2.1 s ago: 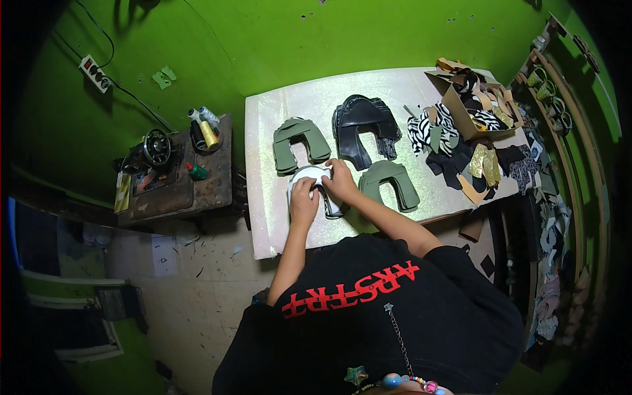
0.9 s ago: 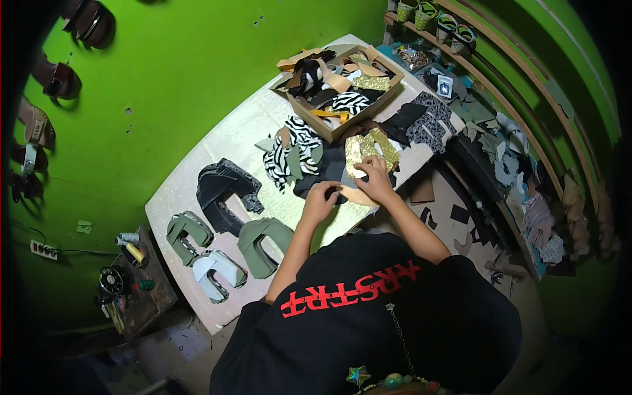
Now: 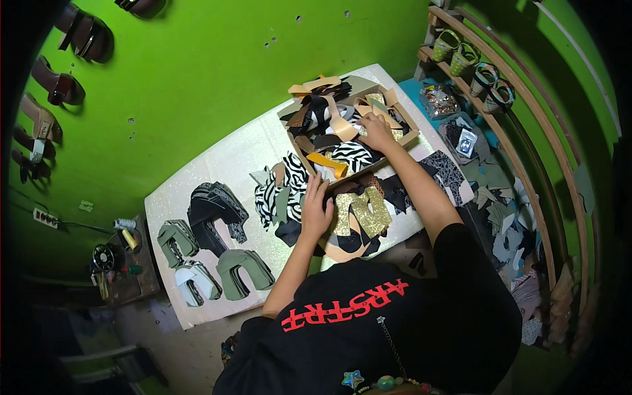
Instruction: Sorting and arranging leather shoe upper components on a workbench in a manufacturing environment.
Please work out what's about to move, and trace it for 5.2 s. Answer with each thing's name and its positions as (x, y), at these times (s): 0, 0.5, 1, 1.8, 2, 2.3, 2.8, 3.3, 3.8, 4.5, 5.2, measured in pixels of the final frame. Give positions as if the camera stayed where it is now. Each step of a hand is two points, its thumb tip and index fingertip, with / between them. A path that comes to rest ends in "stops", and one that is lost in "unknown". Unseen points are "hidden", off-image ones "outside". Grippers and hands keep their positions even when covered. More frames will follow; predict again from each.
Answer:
zebra-print leather piece: (352, 155) (352, 155) (352, 155) (321, 159) (304, 164) (280, 177) (267, 195) stops
leopard-print leather piece: hidden hidden hidden hidden (348, 167) (349, 168) (329, 190) (298, 196) (273, 195) stops
white crescent leather piece: hidden hidden (380, 119) (344, 160) (366, 157) (369, 161) (336, 194) (359, 180) (372, 197) (369, 176) (367, 237)
left hand: (330, 200)/(327, 183) (324, 199)/(324, 186) (324, 199)/(325, 186) (309, 165)/(318, 160) (300, 172)/(298, 166) (280, 182)/(262, 181) (339, 202)/(333, 178) (296, 204)/(303, 200) (301, 213)/(283, 201) (338, 211)/(332, 207) (303, 211)/(297, 209)
right hand: (362, 140)/(359, 124) (370, 124)/(371, 118) (389, 110)/(387, 106) (345, 146)/(344, 141) (369, 138)/(367, 133) (374, 142)/(373, 137) (341, 175)/(343, 172) (373, 164)/(373, 160) (354, 178)/(362, 164) (359, 150)/(364, 135) (356, 215)/(357, 206)

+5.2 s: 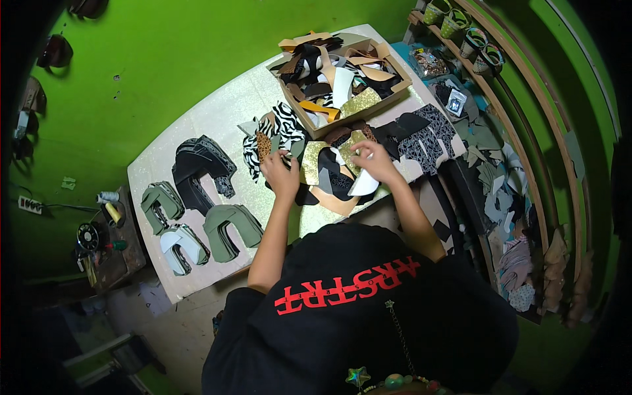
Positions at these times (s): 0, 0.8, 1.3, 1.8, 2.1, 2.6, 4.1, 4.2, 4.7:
white crescent leather piece: (363, 184) (347, 186) (336, 189) (255, 229) (244, 241) (195, 283) (211, 249) (207, 253) (186, 278)
white U-shaped upper with grey backing: hidden (304, 201) (175, 270) (97, 314) (103, 319) (96, 339) (118, 292) (109, 299) (86, 329)
left hand: (296, 158)/(290, 156) (313, 195)/(312, 175) (299, 190)/(289, 167) (205, 228)/(202, 223) (182, 251)/(181, 244) (163, 263)/(156, 254) (175, 250)/(175, 248) (172, 253)/(173, 251) (149, 260)/(155, 255)
right hand: (351, 161)/(352, 152) (328, 161)/(329, 168) (298, 169)/(299, 178) (227, 211)/(236, 220) (216, 207)/(214, 220) (173, 273)/(169, 257) (191, 234)/(197, 228) (185, 239)/(190, 232) (158, 264)/(157, 253)

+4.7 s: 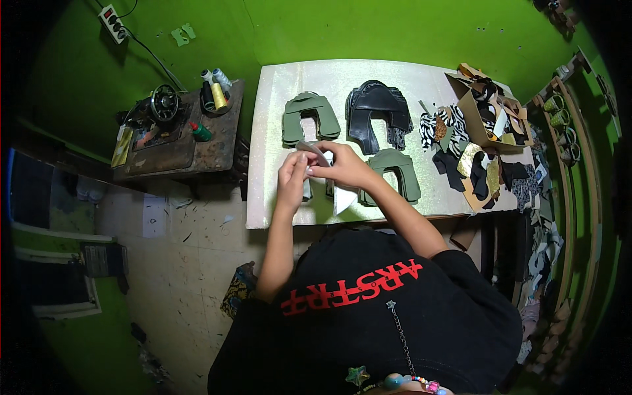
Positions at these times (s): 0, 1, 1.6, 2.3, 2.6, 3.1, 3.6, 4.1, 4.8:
white crescent leather piece: (344, 199) (354, 193) (355, 185) (344, 177) (323, 172) (314, 153) (317, 153) (330, 160) (330, 160)
white U-shaped upper with grey backing: (312, 152) (318, 158) (318, 156) (329, 165) stops
left hand: (303, 156)/(312, 156) (298, 172)/(298, 171) (294, 171)/(283, 163) (339, 201)/(339, 175) (323, 177)/(324, 177) (305, 163)/(299, 161) (311, 173)/(292, 150) (324, 166)/(309, 141) (451, 166)/(452, 144)
right hand: (315, 167)/(313, 156) (338, 166)/(344, 163) (342, 158)/(354, 153) (344, 160)/(348, 158) (337, 162)/(335, 168) (332, 156)/(332, 149) (331, 164)/(344, 152) (361, 166)/(367, 149) (478, 185)/(489, 179)

